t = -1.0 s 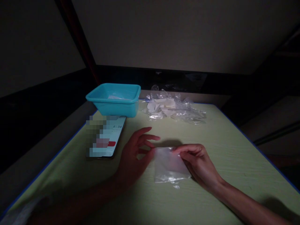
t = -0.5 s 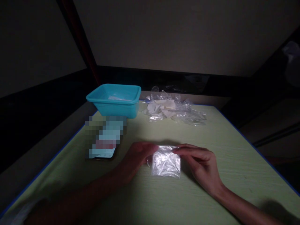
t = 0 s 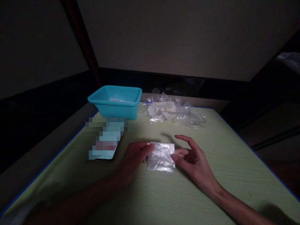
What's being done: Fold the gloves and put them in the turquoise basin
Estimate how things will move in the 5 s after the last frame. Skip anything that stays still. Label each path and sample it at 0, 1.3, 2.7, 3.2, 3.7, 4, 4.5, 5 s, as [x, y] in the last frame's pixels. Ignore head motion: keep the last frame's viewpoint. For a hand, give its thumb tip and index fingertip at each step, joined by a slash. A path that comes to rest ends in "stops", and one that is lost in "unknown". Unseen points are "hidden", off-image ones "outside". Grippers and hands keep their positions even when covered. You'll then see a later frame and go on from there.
clear plastic glove: [161, 157] [165, 153] [169, 147] [165, 150] [163, 151] [164, 150] [175, 156] [199, 138]
turquoise plastic basin: [116, 102] [116, 102] [116, 102] [116, 102] [115, 102] [121, 99] [144, 108] [159, 132]
left hand: [157, 146]/[154, 156] [158, 159]/[163, 145] [132, 119]/[129, 114] [103, 108]/[109, 101] [94, 102]/[112, 98] [104, 102]/[113, 101] [127, 114]/[127, 112] [147, 134]/[148, 131]
right hand: [172, 154]/[175, 138] [173, 151]/[186, 154] [173, 153]/[170, 141] [169, 155]/[166, 143] [167, 155]/[165, 144] [168, 154]/[166, 143] [180, 156]/[177, 145] [205, 141]/[204, 126]

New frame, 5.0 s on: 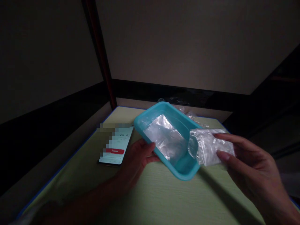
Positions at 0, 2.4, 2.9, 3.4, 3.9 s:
clear plastic glove: [210, 148] [161, 163] [158, 165] [157, 166] [156, 164]
turquoise plastic basin: [170, 140] hidden [187, 170] stops
right hand: [216, 150]/[214, 137] [170, 161]/[162, 168] [170, 175]/[149, 161] [163, 164]/[148, 165] [158, 167]/[149, 154]

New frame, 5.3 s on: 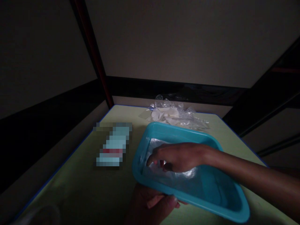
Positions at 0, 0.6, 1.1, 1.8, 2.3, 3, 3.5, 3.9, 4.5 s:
clear plastic glove: [157, 159] [159, 160] [159, 160] [158, 149] [133, 108] [115, 103] [118, 106] [122, 106] [122, 106]
turquoise plastic basin: [188, 171] [188, 172] [188, 172] [187, 165] [141, 108] [118, 104] [122, 107] stops
left hand: [177, 197]/[182, 210] [174, 197]/[177, 205] [176, 197]/[178, 204] [167, 182]/[167, 188] [130, 118]/[130, 124] [110, 106]/[113, 105] [115, 112]/[115, 111] [117, 113]/[117, 112] [120, 119]/[121, 117]
right hand: [165, 169]/[150, 170] [167, 152]/[153, 153] [168, 149]/[155, 149] [196, 129]/[183, 129] [214, 167]/[200, 170] [189, 176]/[180, 178] [186, 175]/[178, 176] [185, 173]/[178, 174] [185, 160]/[177, 161]

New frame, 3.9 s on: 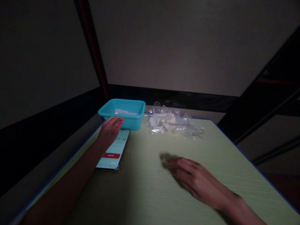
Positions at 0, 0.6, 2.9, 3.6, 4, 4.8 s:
white latex glove: [162, 121] [162, 121] [165, 168] [169, 162] [166, 159] [168, 161]
left hand: [117, 118]/[116, 117] [119, 124]/[120, 122] unknown
right hand: [176, 175]/[170, 177] [177, 163]/[170, 164] [193, 149]/[192, 155] [208, 155]/[203, 157] [194, 160]/[190, 154] [202, 149]/[195, 147]

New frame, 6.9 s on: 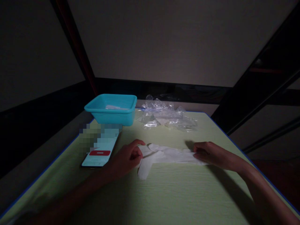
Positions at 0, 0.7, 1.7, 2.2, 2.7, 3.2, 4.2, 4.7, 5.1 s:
white latex glove: [166, 155] [166, 155] [170, 154] [170, 154] [170, 154] [171, 155] [173, 156] [174, 153] [181, 150]
left hand: [141, 157]/[146, 148] [139, 158]/[145, 153] [150, 170]/[158, 156] [148, 161]/[148, 163] [143, 166]/[148, 168] [155, 177]/[164, 163] [156, 180]/[164, 160] [143, 155]/[148, 149] [149, 163]/[156, 158]
right hand: [195, 155]/[199, 159] [195, 155]/[198, 159] [200, 152]/[196, 150] [201, 152]/[203, 151] [201, 154]/[201, 154] [204, 155]/[202, 150] [201, 155]/[203, 154] [205, 143]/[200, 135] unknown

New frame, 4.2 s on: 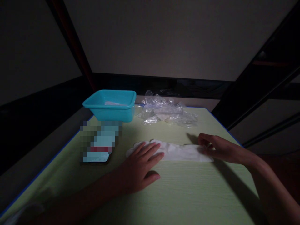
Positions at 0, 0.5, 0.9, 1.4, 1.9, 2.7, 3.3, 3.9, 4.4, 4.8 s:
white latex glove: [172, 151] [174, 148] [181, 145] [185, 143] [186, 142] [175, 145] [158, 155] [165, 149] [164, 149] [165, 151]
left hand: [156, 174]/[164, 155] [143, 150]/[148, 145] [149, 158]/[156, 153] [185, 167]/[185, 148] [185, 167]/[187, 150] [150, 153]/[157, 147] [144, 150]/[151, 145] [148, 146]/[147, 136] [155, 160]/[163, 146] [163, 178]/[165, 152]
right hand: [201, 150]/[203, 149] [205, 138]/[200, 130] unknown

